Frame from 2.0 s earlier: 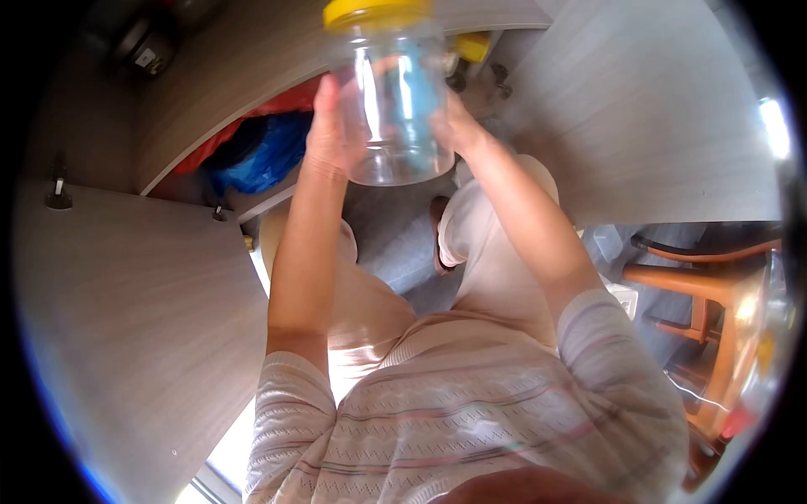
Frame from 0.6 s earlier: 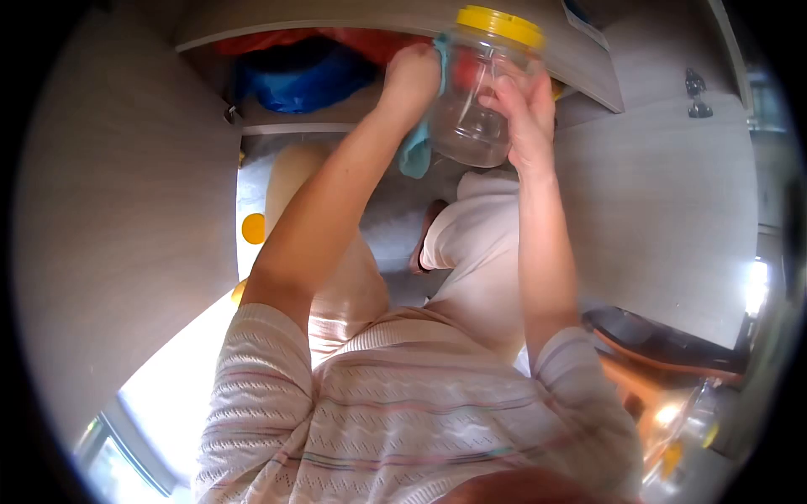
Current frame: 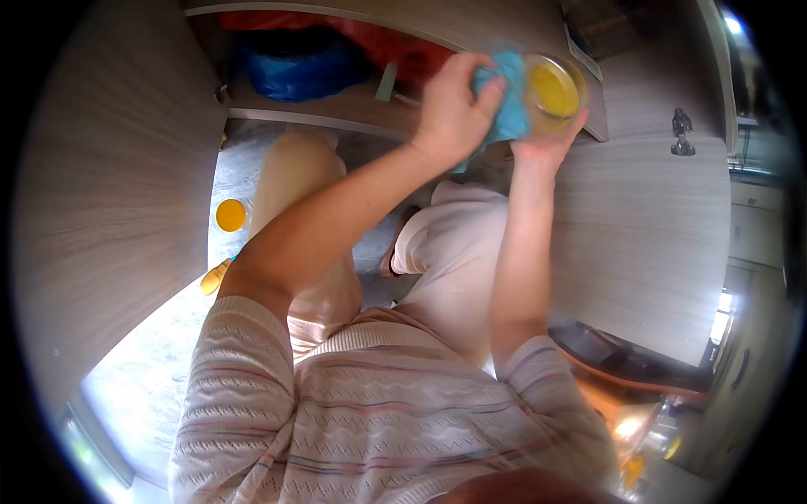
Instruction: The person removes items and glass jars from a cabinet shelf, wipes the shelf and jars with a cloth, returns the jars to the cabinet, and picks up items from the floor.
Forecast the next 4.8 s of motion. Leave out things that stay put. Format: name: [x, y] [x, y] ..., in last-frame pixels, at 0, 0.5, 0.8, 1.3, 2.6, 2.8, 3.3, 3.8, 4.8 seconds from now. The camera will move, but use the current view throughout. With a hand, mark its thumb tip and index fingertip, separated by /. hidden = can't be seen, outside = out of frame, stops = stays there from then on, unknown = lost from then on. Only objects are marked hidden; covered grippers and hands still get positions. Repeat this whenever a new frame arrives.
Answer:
large clear plastic jar with yellow lid: [545, 96] [548, 73] [513, 85] [466, 56] [467, 58] [465, 68] [468, 60] [479, 67] [479, 68]
teal cleaning cloth: [502, 101] [460, 117] [432, 117] [475, 106] [502, 100] [512, 95] [521, 106] [510, 66] [513, 82]
left hand: [499, 83]/[494, 71] [456, 82]/[455, 67] [493, 88]/[475, 71] [438, 47]/[489, 49] [479, 76]/[467, 40] [473, 86]/[457, 51] [433, 35]/[485, 47] [492, 95]/[466, 38] [486, 90]/[459, 41]
right hand: [596, 105]/[557, 70] [599, 91]/[579, 67] [547, 86]/[542, 53] [510, 76]/[469, 75] [477, 86]/[514, 53] [515, 80]/[508, 56] [521, 97]/[520, 80] [531, 72]/[551, 51] [497, 77]/[515, 60]

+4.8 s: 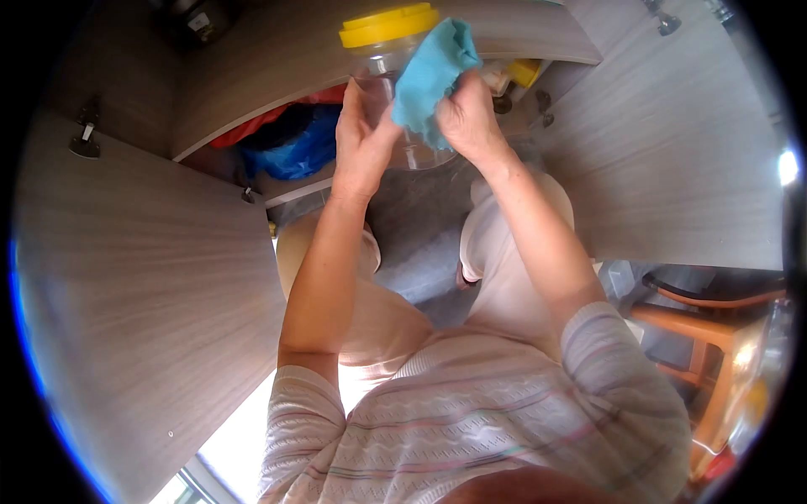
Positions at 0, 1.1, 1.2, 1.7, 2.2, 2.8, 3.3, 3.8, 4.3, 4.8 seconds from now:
large clear plastic jar with yellow lid: [398, 86] [434, 93] [435, 87] [413, 96] [415, 91] [390, 69] outside outside outside outside
teal cleaning cloth: [434, 78] [453, 89] [460, 79] [451, 75] [434, 93] [391, 102] [357, 130] [352, 118] [354, 118] [366, 117]
left hand: [410, 105]/[373, 71] [406, 112]/[415, 88] [411, 107]/[391, 86] [421, 126]/[415, 84] [378, 132]/[407, 72] [372, 113]/[361, 62] [345, 115]/[304, 89] [339, 116]/[325, 93] [346, 121]/[335, 98] [355, 120]/[347, 97]
right hand: [410, 88]/[427, 54] [477, 84]/[448, 69] [468, 79]/[457, 60] [458, 65]/[441, 62] [438, 91]/[422, 88] [434, 62]/[446, 25] outside outside outside outside

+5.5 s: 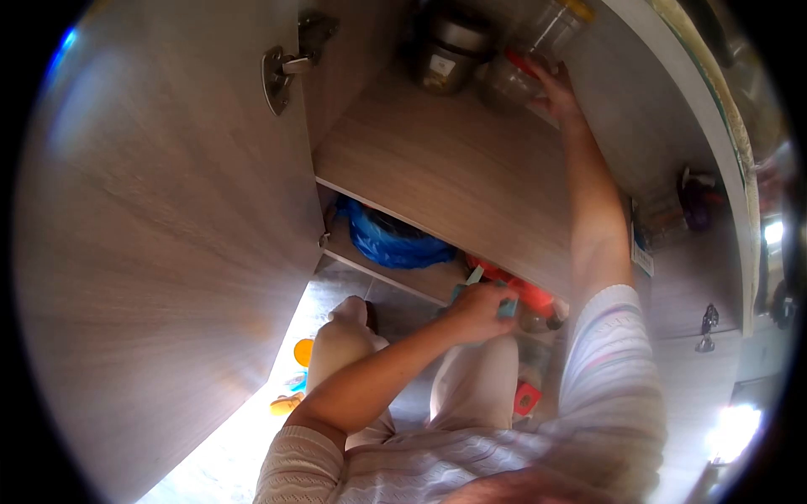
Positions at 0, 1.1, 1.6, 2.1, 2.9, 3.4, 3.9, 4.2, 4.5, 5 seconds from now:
teal cleaning cloth: [502, 305] [468, 302] [470, 291] [534, 318] [569, 316] [566, 310] [583, 338] [584, 342] [566, 340] [555, 322]
small yellow-lidded jar with torn label: [305, 352] [305, 352] [305, 352] [305, 352] [322, 326] [533, 368] [574, 361] [568, 332] [565, 345] [543, 335]
left hand: [509, 323]/[512, 294] [515, 330]/[518, 307] [532, 306]/[534, 287] [592, 332]/[602, 308] [326, 329]/[306, 306] [502, 372]/[508, 324] [545, 357]/[552, 310] [547, 300]/[541, 270] [562, 334]/[567, 296] [552, 318]/[541, 281]
right hand: [525, 60]/[561, 65] [525, 86]/[526, 87] [581, 178]/[562, 166] [590, 323]/[577, 311] [587, 337]/[588, 321] [578, 351]/[563, 321] [603, 354]/[594, 338] [580, 371]/[583, 338] [586, 343]/[571, 325] [571, 330]/[553, 319]

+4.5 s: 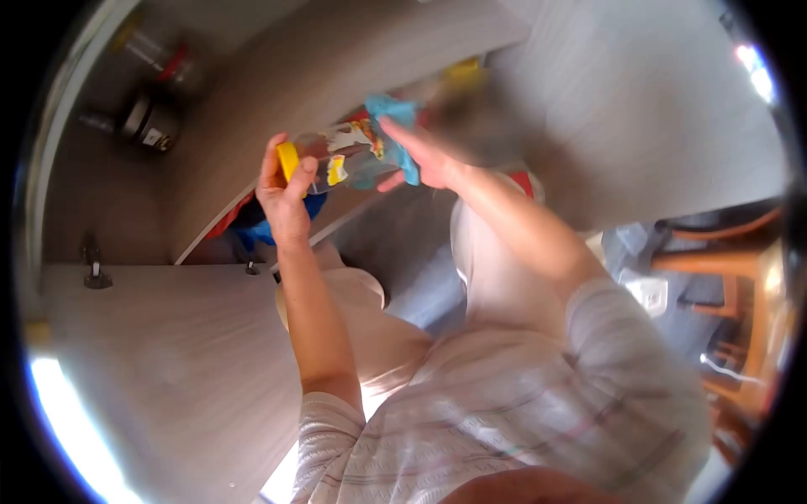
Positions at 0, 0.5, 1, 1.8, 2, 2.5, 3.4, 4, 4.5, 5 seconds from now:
teal cleaning cloth: [396, 132] [378, 131] [376, 200] [383, 181] [386, 177] [334, 121] [164, 138] [226, 64] [312, 23] [318, 31]
small yellow-lidded jar with torn label: [335, 156] [337, 166] [367, 253] [381, 234] [385, 231] [348, 190] [238, 130] stops
glass jar with black lid: [448, 117] [448, 117] [448, 117] [444, 116] [444, 118] [479, 128] [295, 58] [271, 81] [283, 54] [287, 58]
left hand: [312, 159]/[287, 133] [304, 157]/[281, 146] [377, 235]/[368, 174] [388, 222]/[371, 192] [393, 212]/[374, 186] [307, 176]/[300, 131] [142, 141]/[128, 138] [215, 64]/[196, 37] [319, 71]/[258, 71] [324, 69]/[259, 55]
right hand: [383, 119]/[374, 121] [370, 127]/[362, 135] [382, 223]/[368, 212] [433, 122]/[443, 101] [436, 124]/[447, 101] [490, 133]/[494, 101] [305, 48]/[288, 16] [279, 38]/[261, 4] [295, 2]/outside [275, 18]/[279, 6]

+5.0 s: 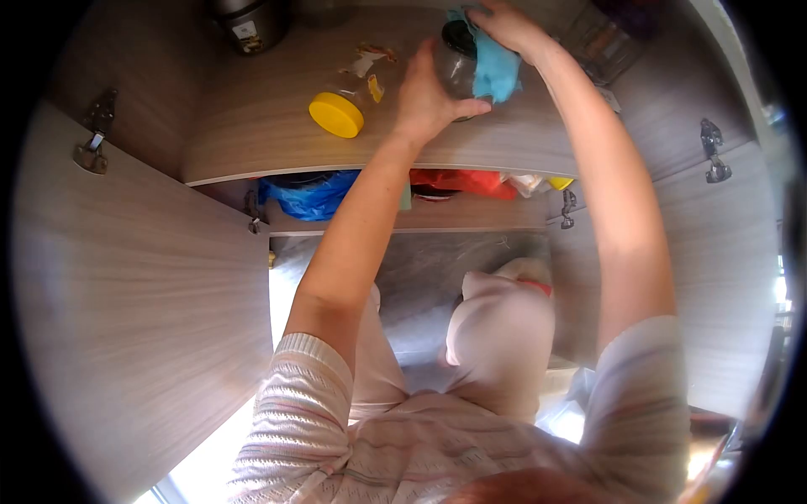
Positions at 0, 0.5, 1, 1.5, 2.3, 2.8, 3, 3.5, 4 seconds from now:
teal cleaning cloth: [489, 60] [509, 88] [476, 77] [435, 157] [500, 130] [438, 104] stops
glass jar with black lid: [459, 71] [473, 126] [454, 161] [360, 133] [404, 167] [378, 123] [370, 114] outside outside
left hand: [482, 110]/[427, 41] [499, 155]/[455, 70] [461, 188]/[466, 109] [358, 149]/[390, 98] [367, 179]/[432, 122] [392, 150]/[373, 80] [379, 139]/[333, 76] [423, 167]/[406, 105] [443, 200]/[448, 158]
right hand: [464, 16]/[470, 5] [488, 50]/[468, 40] [511, 33]/[459, 45] [454, 110]/[429, 111] [475, 87]/[449, 83] [422, 169]/[436, 74] [393, 179]/[409, 72] [411, 0]/outside [376, 19]/outside

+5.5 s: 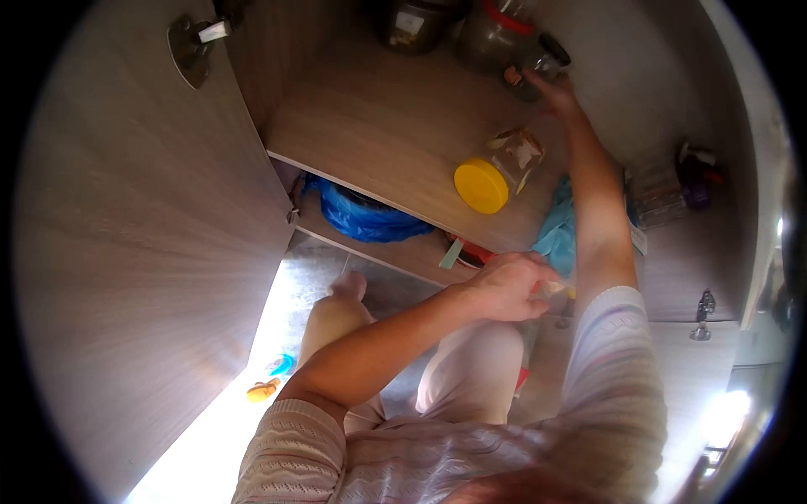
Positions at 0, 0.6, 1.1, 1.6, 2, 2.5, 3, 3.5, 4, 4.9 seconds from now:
small yellow-lidded jar with torn label: [499, 171] [499, 171] [564, 106] [594, 37] [580, 24] [579, 22] [579, 22] [579, 22] [578, 20] [582, 29]
left hand: [541, 307]/[557, 283] [535, 304]/[548, 279] [536, 311]/[551, 286] [531, 309]/[546, 286] [531, 304]/[544, 283] [530, 307]/[547, 284] [529, 304]/[546, 281] [529, 304]/[540, 286] [527, 307]/[543, 281] [526, 303]/[541, 279]
right hand: [524, 71]/[555, 72] [537, 140]/[519, 95] [551, 131]/[571, 100] [578, 22]/[591, 32] [565, 13]/[586, 23] [555, 35]/[574, 47] [549, 43]/[577, 59] [536, 63]/[546, 83] [551, 35]/[583, 33] [560, 44]/[593, 53]

